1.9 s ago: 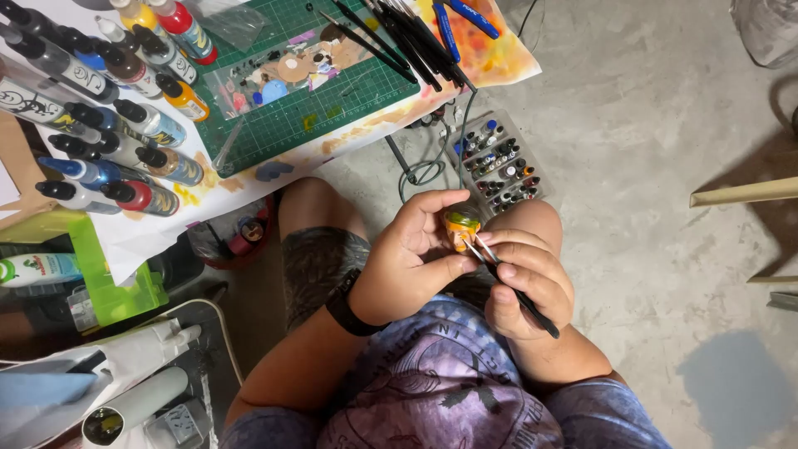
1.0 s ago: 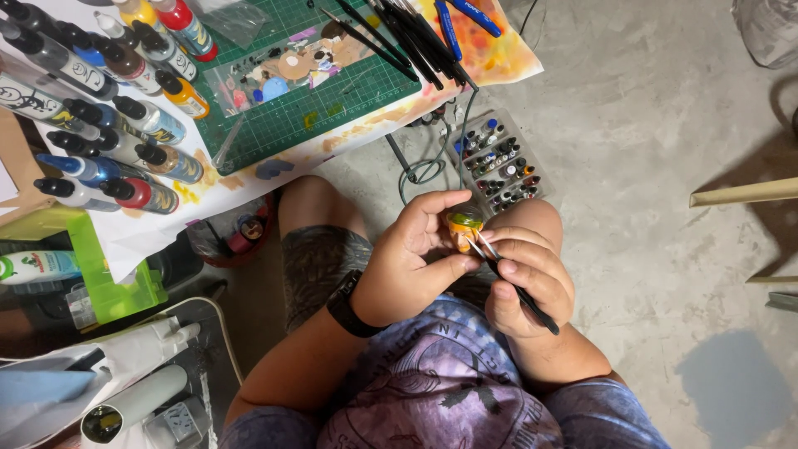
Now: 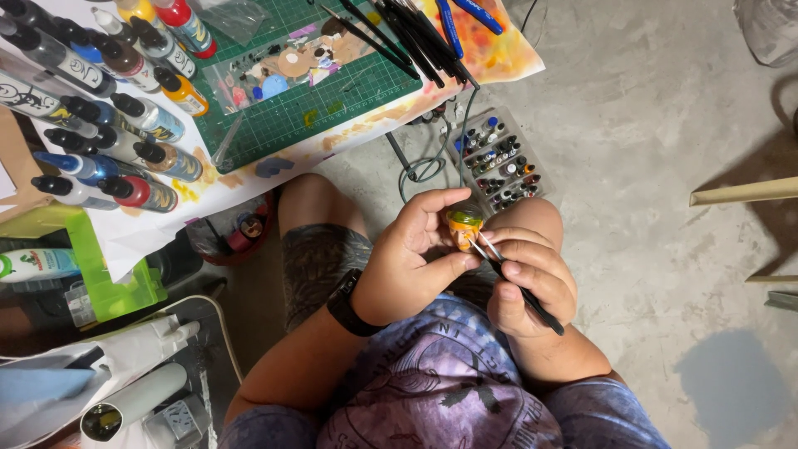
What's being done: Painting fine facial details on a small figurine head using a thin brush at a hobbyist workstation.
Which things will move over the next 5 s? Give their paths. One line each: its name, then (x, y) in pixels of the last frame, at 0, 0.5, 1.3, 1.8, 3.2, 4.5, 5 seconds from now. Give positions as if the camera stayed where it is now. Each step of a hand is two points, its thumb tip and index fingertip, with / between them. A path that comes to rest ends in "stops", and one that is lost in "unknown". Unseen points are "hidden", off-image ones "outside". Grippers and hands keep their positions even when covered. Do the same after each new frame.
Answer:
black tweezers with metal tips: (516, 284) (514, 284) (515, 282) (521, 275) (527, 258) (551, 240) (564, 245)
left hand: (472, 258)/(461, 185) (472, 258)/(462, 185) (471, 258)/(464, 188) (473, 258)/(466, 188) (478, 261)/(474, 192) (479, 260)/(476, 192) (483, 259)/(481, 191)
right hand: (502, 287)/(505, 272) (498, 286)/(501, 269) (499, 285)/(503, 267) (510, 280)/(510, 263) (520, 260)/(518, 244) (553, 245)/(550, 228) (569, 250)/(564, 232)

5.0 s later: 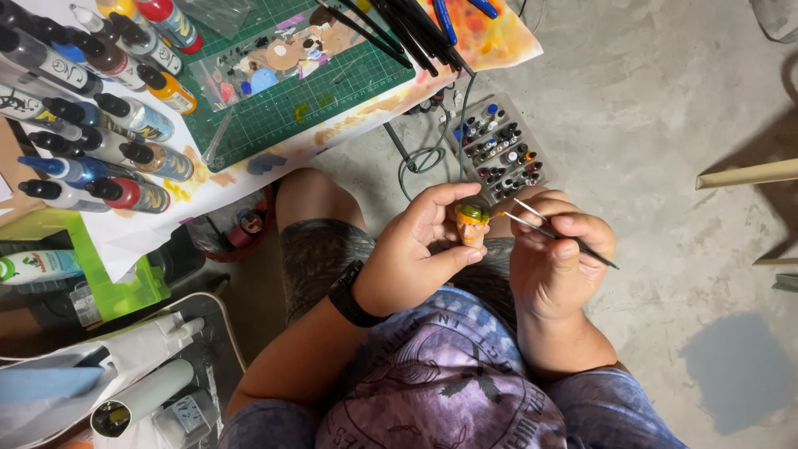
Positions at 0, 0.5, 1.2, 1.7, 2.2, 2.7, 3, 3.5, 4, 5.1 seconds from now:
small figurine head with green hair: (471, 222) (469, 225) (464, 216) (481, 200) (489, 204) (488, 203) (490, 207) (492, 213) (494, 213) (495, 222)
black tweezers with metal tips: (561, 237) (571, 241) (583, 240) (612, 287) (541, 322) (534, 323) (606, 300) (586, 273) (538, 240) (611, 259)
left hand: (479, 252)/(476, 183) (478, 258)/(479, 187) (476, 243)/(476, 173) (480, 221)/(480, 154) (491, 226)/(491, 161) (482, 226)/(493, 159) (492, 239)/(495, 164) (494, 239)/(496, 168) (471, 226)/(498, 178) (493, 248)/(505, 181)
right hand: (566, 243)/(561, 223) (580, 249)/(573, 229) (603, 252)/(578, 227) (626, 308)/(569, 270) (508, 312)/(496, 268) (503, 311)/(493, 268) (659, 329)/(579, 288) (549, 256)/(534, 245) (497, 230)/(530, 186) (669, 242)/(609, 243)

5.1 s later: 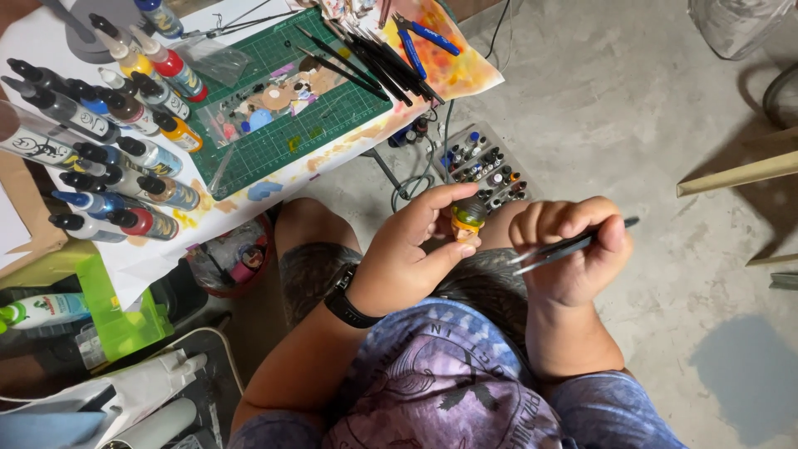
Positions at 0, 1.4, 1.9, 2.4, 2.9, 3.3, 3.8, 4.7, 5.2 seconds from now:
black tweezers with metal tips: (572, 244) (528, 246) (525, 249) stops
left hand: (469, 243)/(471, 183) (464, 242)/(459, 175) stops
right hand: (618, 225)/(568, 231) (536, 257)/(532, 243) (531, 261)/(526, 247) (532, 260)/(527, 246) (532, 259)/(527, 245) (530, 260)/(525, 246) (529, 261)/(525, 246) (526, 260)/(523, 245) (522, 262)/(518, 248)

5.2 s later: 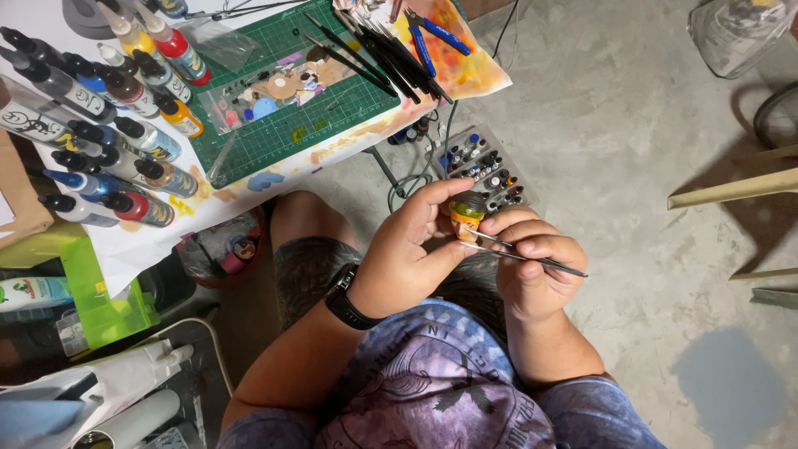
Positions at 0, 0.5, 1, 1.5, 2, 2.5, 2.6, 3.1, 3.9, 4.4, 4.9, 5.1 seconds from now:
small figurine head with green hair: (468, 216) (467, 216) (464, 215) (462, 208) (460, 208) (457, 209) (454, 209) (441, 199) (396, 116) (403, 123) (445, 165) (442, 168)
black tweezers with metal tips: (525, 256) (525, 257) (538, 260) (507, 299) (516, 305) (515, 299) (512, 300) (501, 304) (500, 259) (501, 259) (486, 272) (492, 274)
left hand: (470, 243)/(467, 173) (470, 245)/(467, 176) (469, 243)/(464, 174) (461, 234)/(462, 169) (463, 234)/(459, 166) (460, 235)/(457, 166) (459, 236)/(455, 166) (452, 230)/(448, 160) (406, 150)/(386, 74) (420, 158)/(401, 81) (451, 190)/(450, 126) (452, 195)/(448, 123)
right hand: (527, 267)/(523, 252) (529, 268)/(526, 252) (572, 277)/(540, 260) (484, 290)/(466, 260) (490, 295)/(470, 260) (490, 293)/(474, 260) (495, 292)/(479, 259) (480, 294)/(465, 264) (487, 254)/(471, 237) (488, 249)/(472, 239) (470, 261)/(459, 240) (481, 264)/(463, 242)

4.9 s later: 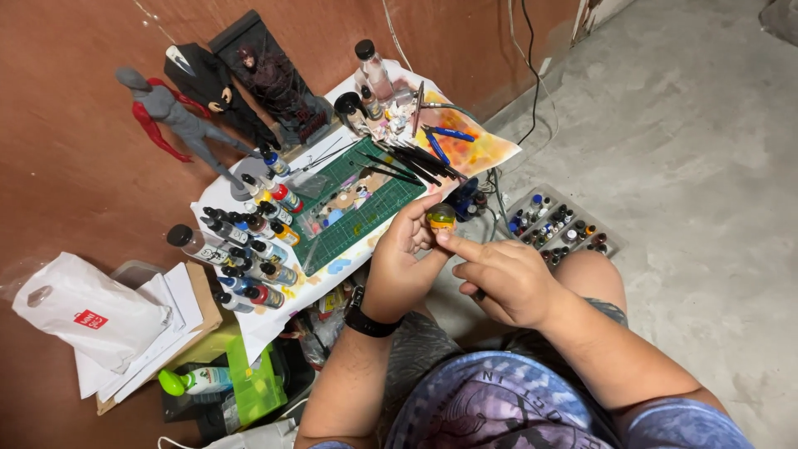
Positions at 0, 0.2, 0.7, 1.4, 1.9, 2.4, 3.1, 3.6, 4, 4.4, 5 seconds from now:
small figurine head with green hair: (440, 221) (439, 224) (439, 227) (452, 241) (459, 247) (464, 261) (459, 262) (448, 257) (451, 257) (454, 258) (460, 260)
black tweezers with metal tips: (479, 293) (487, 295) (520, 286) (492, 269) (486, 267) (499, 267) (508, 262) (509, 255) (505, 278) (493, 283) (491, 281)
left hand: (451, 238)/(437, 193) (453, 242)/(435, 192) (454, 249)/(434, 195) (457, 261)/(440, 214) (458, 266)/(452, 220) (465, 288)/(465, 237) (467, 293)/(469, 241) (457, 290)/(455, 236) (459, 285)/(450, 232) stops
right hand: (460, 285)/(455, 272) (471, 286)/(462, 274) (501, 282)/(483, 267) (464, 243)/(464, 239) (476, 247)/(479, 248) (484, 255)/(487, 260) (489, 250)/(491, 255) (482, 241)/(479, 244) (471, 257)/(470, 254) (466, 258)/(469, 257) (467, 256)/(477, 260)

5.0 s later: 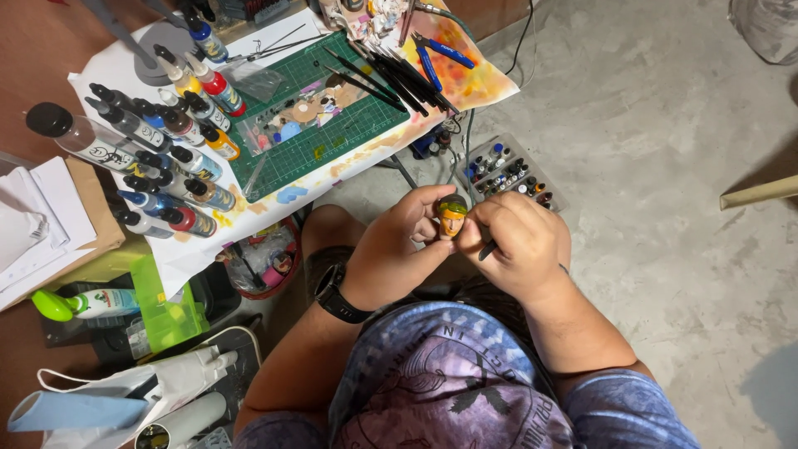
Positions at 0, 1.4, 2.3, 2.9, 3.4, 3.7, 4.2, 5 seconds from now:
small figurine head with green hair: (451, 217) (450, 222) (454, 230) (443, 223) (435, 210) (435, 201) (432, 171) (455, 185)
black tweezers with metal tips: (486, 247) (493, 261) (500, 238) (528, 223) (511, 215) (508, 202) (465, 201) (535, 199)
left hand: (448, 245)/(448, 187) (450, 253)/(450, 194) (449, 258)/(455, 201) (448, 262)/(455, 198) (442, 243)/(437, 180) (441, 227)/(435, 169) (438, 190)/(426, 142) (470, 216)/(457, 152)
right hand: (464, 215)/(472, 220) (467, 226)/(471, 225) (479, 224)/(486, 234) (495, 204)/(504, 207) (488, 200)/(491, 219) (475, 194)/(479, 201) (467, 192)/(467, 211) (544, 201)/(531, 190)

